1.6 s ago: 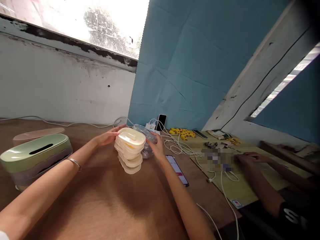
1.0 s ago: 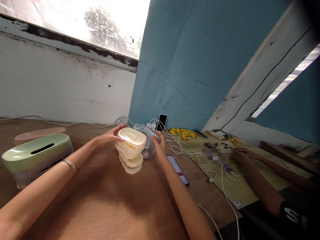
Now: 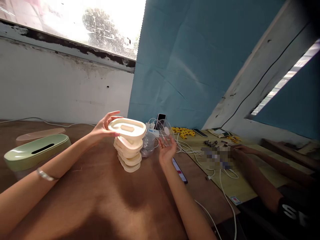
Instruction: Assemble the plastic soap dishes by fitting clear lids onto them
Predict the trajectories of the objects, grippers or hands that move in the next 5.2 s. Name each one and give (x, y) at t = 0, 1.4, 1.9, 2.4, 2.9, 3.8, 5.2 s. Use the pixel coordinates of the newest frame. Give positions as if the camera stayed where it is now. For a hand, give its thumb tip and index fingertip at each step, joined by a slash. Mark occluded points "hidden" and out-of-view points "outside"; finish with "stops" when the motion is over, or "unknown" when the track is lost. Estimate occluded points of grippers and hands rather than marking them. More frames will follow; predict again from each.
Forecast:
cream soap dish base: (127, 127) (86, 212) (86, 212) (86, 212) (86, 212) (86, 212) hidden
green slotted soap dish tray: (38, 151) (38, 151) (33, 140) (88, 193) (88, 194) (88, 191) (97, 191)
clear plastic lid: (164, 134) (154, 142) (154, 142) (157, 143) (155, 142) (155, 143) (134, 157)
left hand: (121, 133)/(121, 112) (31, 157)/(7, 146) (27, 154)/outside (67, 211)/(79, 180) (67, 212)/(80, 185) (68, 207)/(84, 177) (84, 212)/(104, 171)
right hand: (172, 139)/(169, 135) (165, 145)/(155, 144) (165, 146)/(155, 144) (168, 147)/(157, 144) (166, 147)/(155, 145) (165, 147)/(154, 145) (150, 157)/(137, 155)

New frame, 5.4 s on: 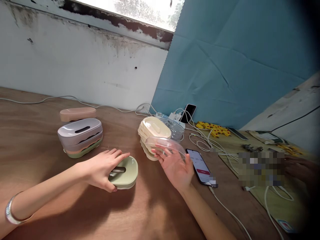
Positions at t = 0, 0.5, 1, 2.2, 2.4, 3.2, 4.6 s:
green slotted soap dish tray: (123, 172) (122, 172) (122, 173) (120, 175) (120, 175) (116, 163) (109, 164)
clear plastic lid: (166, 148) (164, 148) (161, 150) (120, 170) (120, 170) (114, 157) (108, 159)
left hand: (113, 187)/(130, 155) (113, 187)/(130, 156) (114, 189)/(131, 158) (111, 185)/(119, 153) (110, 184)/(119, 154) (114, 167)/(114, 148) (108, 170)/(107, 156)
right hand: (188, 152)/(169, 147) (186, 152)/(168, 147) (184, 152)/(165, 148) (130, 192)/(131, 160) (130, 191)/(132, 159) (122, 185)/(122, 176) (122, 188)/(119, 177)

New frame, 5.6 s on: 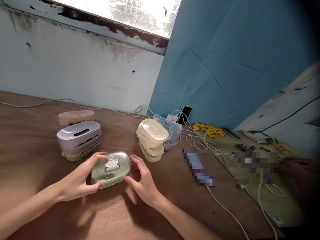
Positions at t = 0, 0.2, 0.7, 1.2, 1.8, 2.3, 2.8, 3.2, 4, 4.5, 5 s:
green slotted soap dish tray: (111, 172) (113, 172) (110, 174) (110, 168) (129, 121) (124, 120) stops
clear plastic lid: (111, 167) (112, 167) (110, 170) (110, 164) (129, 117) (124, 117) stops
cream soap dish base: (154, 131) (154, 131) (154, 131) (154, 131) (155, 131) (153, 130) (156, 125) (120, 168) (120, 181) hidden hidden
lavender slotted soap dish tray: (78, 133) (78, 133) (78, 133) (78, 133) (78, 133) (84, 130) (81, 126) (108, 145) (118, 167) stops
left hand: (102, 178)/(108, 161) (103, 182)/(110, 162) (98, 183)/(110, 160) (101, 177)/(106, 157) (126, 131)/(128, 125) (89, 130)/(79, 122) (86, 129)/(75, 118) (106, 154)/(107, 135) (109, 177)/(121, 156) (111, 179)/(124, 160) (111, 180)/(123, 168)
right hand: (125, 178)/(129, 157) (123, 183)/(129, 160) (122, 183)/(127, 159) (131, 170)/(133, 156) (158, 152)/(162, 141) (155, 139)/(164, 128) (152, 139)/(169, 127) (127, 183)/(131, 154) (126, 188)/(133, 148) (125, 194)/(124, 158) (153, 146)/(156, 135)

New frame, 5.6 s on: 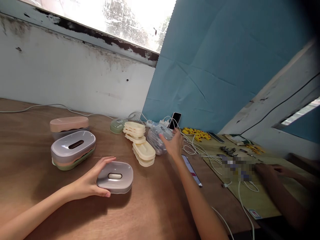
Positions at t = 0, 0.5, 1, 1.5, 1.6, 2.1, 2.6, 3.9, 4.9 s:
lavender slotted soap dish tray: (115, 177) (115, 178) (115, 178) (115, 179) (114, 179) (113, 180) (113, 180) (118, 183) (117, 122)
clear plastic lid: (161, 135) (115, 172) (115, 173) (115, 173) (114, 173) (113, 174) (113, 174) (119, 177) (120, 116)
left hand: (109, 192)/(115, 160) (107, 185)/(108, 149) (108, 188)/(112, 152) (104, 189)/(113, 159) (104, 191)/(113, 161) (105, 191)/(112, 162) (105, 192)/(111, 162) (103, 200)/(123, 161) (122, 123)/(116, 109)
right hand: (161, 133)/(174, 128) (121, 191)/(128, 160) (117, 190)/(121, 165) (117, 193)/(119, 166) (116, 193)/(119, 166) (115, 194)/(118, 165) (122, 173)/(123, 154) (125, 133)/(126, 128) (134, 131)/(136, 125)

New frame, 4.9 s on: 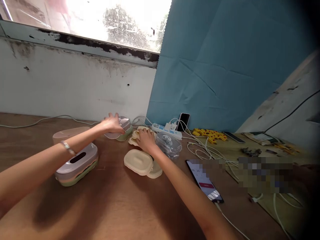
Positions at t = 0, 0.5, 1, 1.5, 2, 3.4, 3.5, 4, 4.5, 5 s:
clear plastic lid: (122, 124) (128, 124) (123, 126) stops
cream soap dish base: (138, 161) (138, 161) (138, 161) (124, 160) (116, 187) (122, 208) (123, 208) (126, 216) hidden hidden
lavender slotted soap dish tray: (78, 159) (78, 159) (78, 159) (77, 158) (87, 160) (116, 191) (116, 190) (118, 197) (123, 198) (125, 197)
clear plastic lid: (169, 144) (169, 144) (169, 144) (169, 144) (169, 144) (169, 144) (166, 142) (165, 145) (125, 195) (127, 194)
left hand: (124, 132)/(118, 116) (128, 126)/(125, 121) (125, 129)/(120, 115) (86, 159)/(72, 146) (91, 171)/(82, 143) (104, 206)/(117, 173) (103, 208)/(115, 172) (104, 218)/(118, 176) (115, 218)/(114, 170) (113, 217)/(115, 172)

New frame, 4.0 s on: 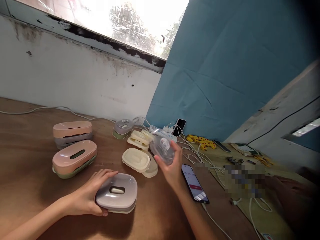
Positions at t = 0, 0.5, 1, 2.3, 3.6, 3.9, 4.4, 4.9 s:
lavender slotted soap dish tray: (117, 192) (123, 191) (125, 192) (122, 195) (119, 147) (124, 146) (128, 142) (130, 141)
clear plastic lid: (163, 147) (122, 190) (124, 189) (121, 190) (119, 144) (125, 143) (129, 139) (130, 138)
left hand: (101, 211)/(117, 172) (111, 212)/(113, 166) (111, 210)/(115, 168) (110, 206)/(117, 169) (119, 152)/(118, 142) (122, 151)/(122, 141) (127, 147)/(124, 137) (127, 147)/(127, 132)
right hand: (156, 156)/(169, 142) (120, 220)/(127, 174) (125, 216)/(129, 178) (124, 218)/(127, 181) (139, 134)/(140, 132) (140, 135)/(141, 133) (137, 136)/(138, 133) (140, 128)/(139, 129)

